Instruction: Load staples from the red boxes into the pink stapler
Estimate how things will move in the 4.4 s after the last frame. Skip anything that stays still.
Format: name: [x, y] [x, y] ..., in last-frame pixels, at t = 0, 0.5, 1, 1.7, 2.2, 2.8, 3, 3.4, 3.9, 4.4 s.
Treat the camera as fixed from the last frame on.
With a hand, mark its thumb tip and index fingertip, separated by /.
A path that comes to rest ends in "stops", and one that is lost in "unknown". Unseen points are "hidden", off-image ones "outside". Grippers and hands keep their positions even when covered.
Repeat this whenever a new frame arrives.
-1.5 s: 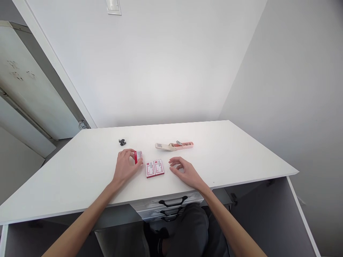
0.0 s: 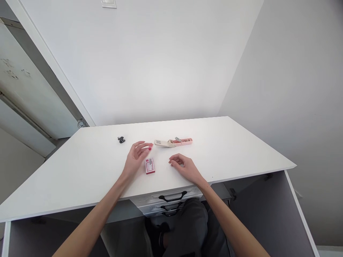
red and white staple box: [147, 147] [159, 157] stops
red and white staple box: [150, 166] [150, 166] [152, 153] [172, 159] [167, 152] [169, 150] [167, 147] [167, 147] [163, 145] [164, 145]
left hand: [148, 149]/[146, 144] [156, 171]/[152, 154] [154, 154]/[151, 147] [170, 157]/[170, 151] [165, 146]/[165, 146] [168, 149]/[167, 148] [166, 147]/[164, 145] [167, 148]/[162, 146] [163, 143]/[158, 139] [161, 143]/[156, 135]
right hand: [172, 162]/[170, 161] [172, 162]/[170, 161] [172, 162]/[170, 161] [174, 157]/[171, 163] [176, 154]/[171, 155] [175, 153]/[176, 152] [175, 155]/[177, 152] [175, 156]/[174, 154] [176, 155]/[175, 158] [177, 154]/[176, 156]

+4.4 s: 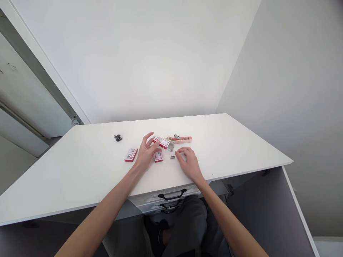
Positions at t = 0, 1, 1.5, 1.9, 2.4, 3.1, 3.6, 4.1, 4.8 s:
pink stapler: [174, 140] [174, 140] [174, 140] [174, 140] [174, 140] [174, 140] [174, 140] [171, 140] [163, 160]
red and white staple box: [131, 155] [131, 155] [131, 155] hidden hidden [94, 156] stops
red and white staple box: [159, 156] [159, 156] [159, 156] [159, 156] [151, 156] [124, 153] [111, 151] stops
red and white staple box: [162, 143] [171, 152] [163, 154] [140, 155] [125, 155] [101, 154] stops
strip of metal staples: [173, 157] [173, 157] [173, 157] [173, 157] [173, 157] [173, 157] [174, 154] [178, 151] [177, 152]
left hand: [160, 141]/[154, 133] [179, 165]/[175, 139] [168, 162]/[163, 142] [143, 163]/[145, 147] [151, 161]/[154, 156] [127, 154]/[130, 148] [158, 144]/[160, 134] [161, 145]/[163, 141] [147, 164]/[152, 159]
right hand: [177, 152]/[175, 154] [173, 157]/[176, 161] [178, 152]/[174, 159] [177, 152]/[174, 158] [178, 152]/[174, 158] [174, 159]/[174, 154] [175, 154]/[174, 155] [181, 149]/[178, 152] [179, 154]/[176, 153]

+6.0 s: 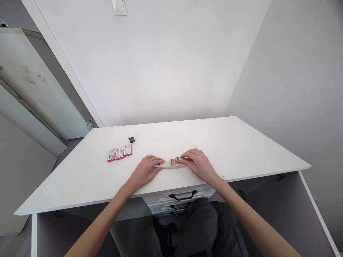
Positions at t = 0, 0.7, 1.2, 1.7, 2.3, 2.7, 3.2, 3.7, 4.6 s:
pink stapler: [173, 163] [173, 163] [175, 164] [169, 162] [160, 161] [160, 158] [156, 153] [151, 149] [136, 143]
left hand: [162, 167]/[166, 162] [161, 167]/[165, 162] [161, 167]/[165, 162] [162, 168]/[163, 156] [162, 169]/[158, 152] [158, 164]/[153, 148] [151, 159]/[150, 148] [158, 157]/[159, 145] [140, 155]/[143, 149]
right hand: [182, 160]/[181, 160] [185, 163]/[183, 161] [191, 163]/[191, 157] [174, 156]/[174, 152] [158, 161]/[160, 159] [175, 158]/[173, 152] [191, 154]/[188, 153] stops

